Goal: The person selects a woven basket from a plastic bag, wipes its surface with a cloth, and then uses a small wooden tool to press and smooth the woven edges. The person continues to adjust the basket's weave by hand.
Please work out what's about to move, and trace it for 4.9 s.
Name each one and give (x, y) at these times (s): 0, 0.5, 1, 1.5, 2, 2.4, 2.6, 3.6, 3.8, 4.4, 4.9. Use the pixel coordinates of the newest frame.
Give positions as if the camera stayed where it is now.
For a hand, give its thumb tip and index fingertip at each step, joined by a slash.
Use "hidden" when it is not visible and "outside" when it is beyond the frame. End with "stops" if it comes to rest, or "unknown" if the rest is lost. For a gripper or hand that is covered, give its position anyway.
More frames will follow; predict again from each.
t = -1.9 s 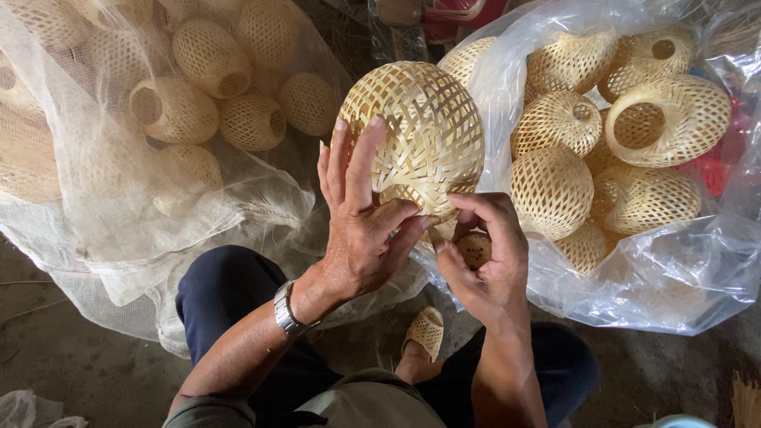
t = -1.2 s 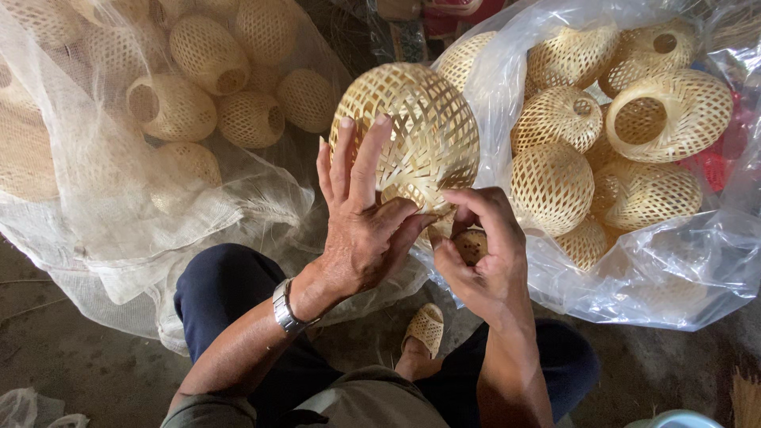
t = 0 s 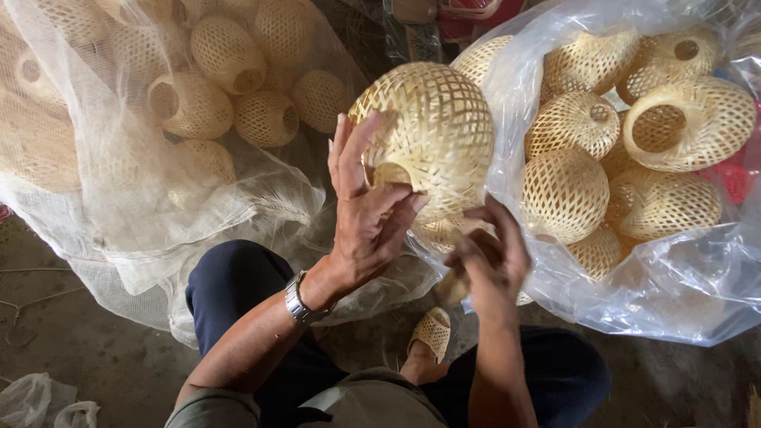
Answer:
round woven bamboo basket: (421, 140) (428, 142) (421, 135) (414, 131) (405, 129) (399, 129) (398, 131) (411, 140) stops
small wooden-handled blade tool: (455, 282) (438, 257) (434, 255) (433, 272) (434, 269) (434, 271) (434, 270) (432, 269) (434, 271) (443, 267) (442, 268)
left hand: (427, 201)/(412, 201) (430, 212)/(415, 202) (429, 214)/(417, 205) (428, 214)/(418, 201) (426, 209)/(404, 205) (428, 210)/(403, 207) (430, 211)/(404, 207) (426, 212)/(404, 207) (429, 212)/(404, 208) (434, 219)/(407, 213) (434, 219)/(405, 215)
right hand: (457, 233)/(483, 194) (441, 249)/(457, 206) (436, 249)/(453, 205) (439, 251)/(445, 207) (436, 250)/(448, 202) (433, 249)/(444, 202) (431, 250)/(443, 202) (433, 250)/(449, 199) (435, 253)/(450, 205) (441, 246)/(454, 199) (441, 245)/(452, 203)

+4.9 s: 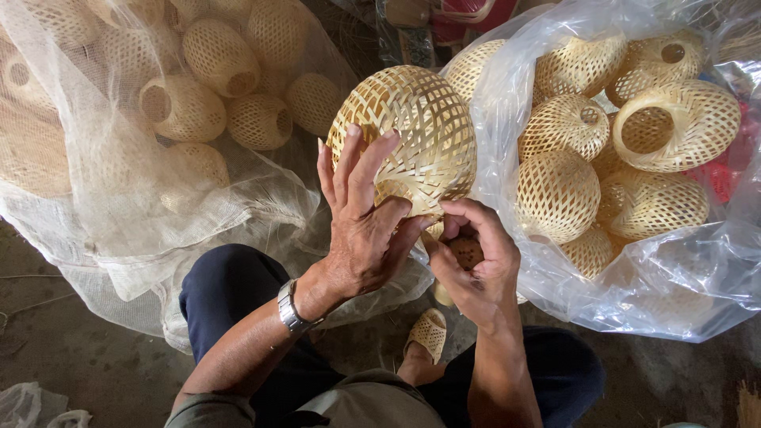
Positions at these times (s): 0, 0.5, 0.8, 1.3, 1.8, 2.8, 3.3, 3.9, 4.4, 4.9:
round woven bamboo basket: (402, 141) (403, 144) (430, 151) (414, 157) (418, 146) (408, 137) (399, 138) (392, 134) stops
small wooden-handled blade tool: (439, 270) (439, 269) (476, 274) (467, 276) (437, 269) (428, 242) (431, 257) (425, 256) (422, 252) (421, 251)
left hand: (431, 222)/(402, 217) (428, 224)/(408, 214) (431, 232)/(410, 218) (424, 211)/(419, 202) (425, 216)/(418, 204) (414, 202)/(402, 200) (420, 206)/(405, 200) (416, 212)/(398, 211) (423, 210)/(404, 200) (419, 210)/(398, 209)
right hand: (438, 247)/(448, 206) (439, 245)/(441, 205) (481, 224)/(511, 175) (459, 230)/(496, 197) (439, 253)/(444, 209) (434, 244)/(434, 206) (436, 242)/(440, 198) (427, 241)/(429, 199) (426, 236)/(426, 191) (420, 239)/(425, 194)

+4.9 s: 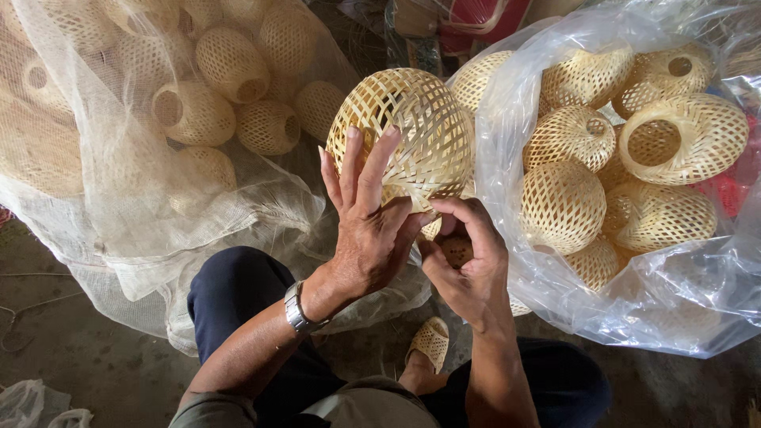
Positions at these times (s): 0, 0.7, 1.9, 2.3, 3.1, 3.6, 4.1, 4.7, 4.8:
round woven bamboo basket: (400, 140) (403, 147) (403, 144) (437, 151) (408, 147) (402, 139) (400, 141) (424, 146) (413, 144)
small wooden-handled blade tool: (429, 259) (440, 263) (441, 263) (475, 280) (430, 270) (429, 264) (427, 261) (432, 278) (427, 279)
left hand: (428, 219)/(407, 217) (430, 223)/(412, 212) (429, 224)/(404, 220) (435, 241)/(415, 233) (422, 220)/(404, 205) (425, 226)/(406, 219) (424, 230)/(400, 221) (432, 248)/(427, 216) (437, 231)/(417, 213)
right hand: (428, 247)/(434, 203) (442, 245)/(447, 200) (444, 248)/(443, 206) (472, 234)/(514, 169) (419, 242)/(452, 196) (438, 254)/(442, 206) (436, 255)/(437, 209) (433, 236)/(477, 180) (427, 237)/(466, 182)

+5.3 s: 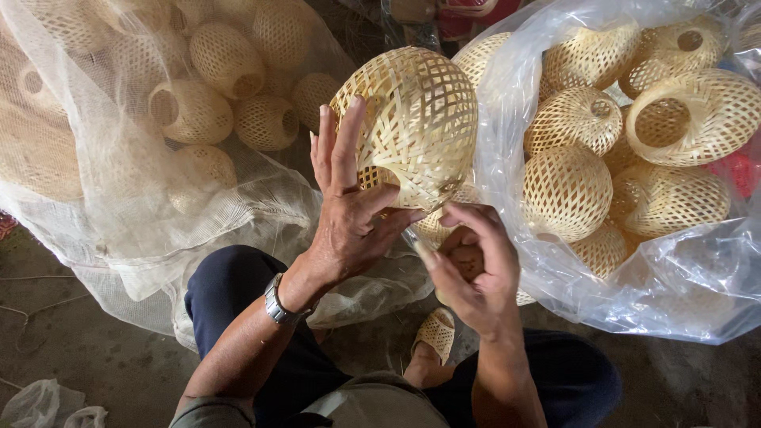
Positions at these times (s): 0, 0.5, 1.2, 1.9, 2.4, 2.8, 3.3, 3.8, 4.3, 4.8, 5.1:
round woven bamboo basket: (403, 130) (395, 125) (446, 146) (421, 166) (408, 168) (402, 174) (404, 176) (407, 165) (404, 153) (385, 137) (382, 134)
small wooden-handled blade tool: (427, 260) (430, 265) (459, 271) (498, 209) (490, 194) (501, 194) (498, 198) (450, 245) (422, 273) stops
left hand: (424, 218)/(399, 201) (423, 227)/(394, 208) (414, 242)/(411, 218) (406, 232)/(379, 220) (398, 235)/(380, 216) (397, 240)/(377, 220) (392, 239)/(377, 218) (396, 225)/(369, 215) (395, 224)/(389, 203) (416, 218)/(385, 204) (418, 218)/(385, 206)
right hand: (424, 247)/(453, 204) (424, 244)/(437, 199) (462, 225)/(512, 164) (461, 213)/(465, 200) (458, 219)/(451, 203) (455, 219)/(443, 204) (445, 210)/(435, 203) (436, 232)/(443, 209) (411, 247)/(427, 213) (414, 248)/(423, 203) (411, 248)/(419, 206)

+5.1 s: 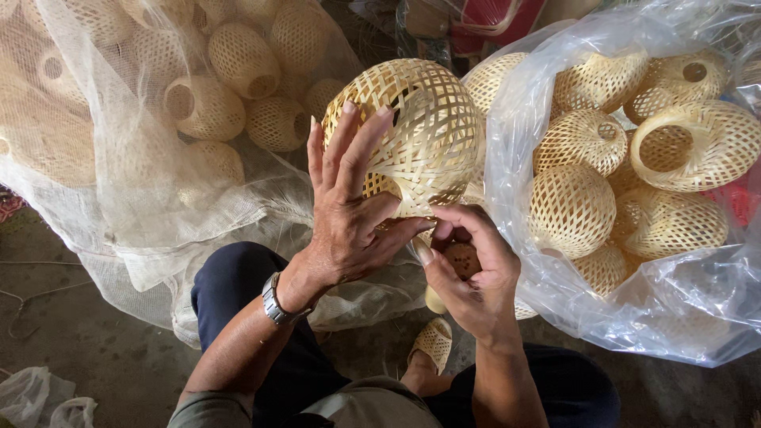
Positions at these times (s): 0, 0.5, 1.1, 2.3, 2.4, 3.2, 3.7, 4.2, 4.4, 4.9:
right hand: (424, 250)/(435, 209) (431, 244)/(445, 201) (426, 244)/(440, 203) (429, 259)/(445, 210) (427, 257)/(443, 207) (433, 248)/(449, 206) (431, 250)/(441, 203) (428, 256)/(435, 202) (428, 252)/(436, 202) (436, 249)/(448, 199)

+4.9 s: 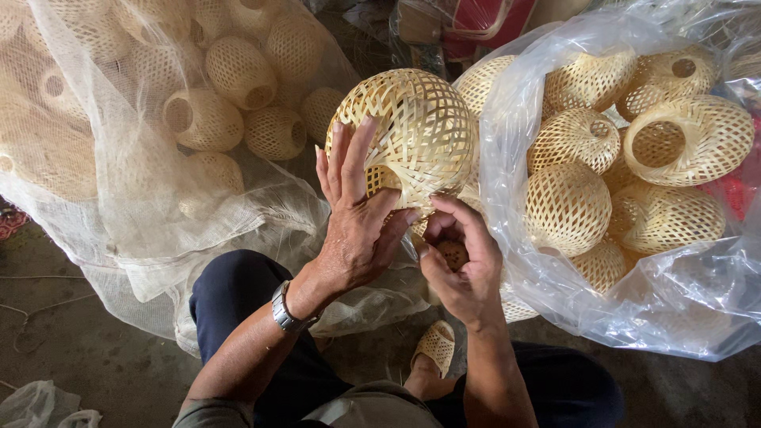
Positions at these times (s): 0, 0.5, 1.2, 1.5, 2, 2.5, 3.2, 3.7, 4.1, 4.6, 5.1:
round woven bamboo basket: (400, 140) (394, 138) (392, 138) (389, 138) (390, 137) (395, 139) (425, 156) (405, 155) (399, 152) (394, 147) (392, 145)
small wooden-handled blade tool: (426, 267) (429, 273) (427, 262) (427, 263) (427, 266) (433, 263) (448, 273) (443, 285) (434, 277) stops
left hand: (417, 213)/(397, 205) (415, 213)/(395, 206) (415, 216)/(392, 210) (414, 217)/(389, 211) (406, 211)/(387, 213) (414, 218)/(393, 209) (427, 233)/(406, 214) (423, 221)/(412, 194) (424, 222)/(400, 211) (424, 221)/(396, 213) (421, 220)/(390, 214)
right hand: (430, 250)/(439, 200) (422, 246)/(428, 201) (427, 240)/(439, 196) (427, 243)/(435, 198) (423, 243)/(429, 196) (433, 240)/(437, 192) (445, 233)/(497, 171) (435, 255)/(448, 221) (431, 253)/(438, 209) (427, 254)/(433, 216) (428, 256)/(429, 216)

